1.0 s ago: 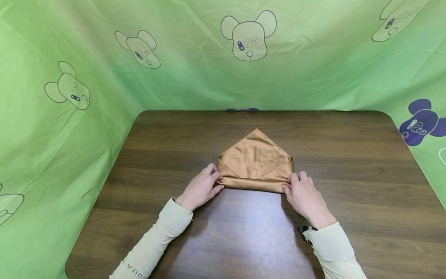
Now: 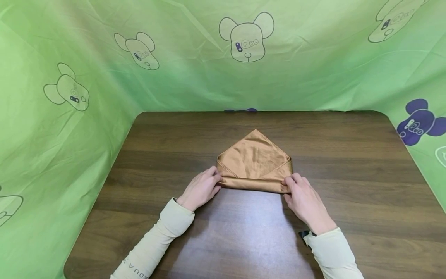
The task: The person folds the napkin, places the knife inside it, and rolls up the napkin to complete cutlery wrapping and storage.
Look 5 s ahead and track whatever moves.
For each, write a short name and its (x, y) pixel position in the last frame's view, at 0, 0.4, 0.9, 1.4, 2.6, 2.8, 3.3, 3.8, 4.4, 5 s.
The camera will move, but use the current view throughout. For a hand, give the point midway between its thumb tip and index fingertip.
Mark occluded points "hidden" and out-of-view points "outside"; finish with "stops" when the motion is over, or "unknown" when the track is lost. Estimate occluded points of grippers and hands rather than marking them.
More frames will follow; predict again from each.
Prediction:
left hand: (224, 186) (221, 184) (222, 183) (220, 182) (220, 182) (220, 182) (221, 180) (222, 179) (224, 178) (225, 175)

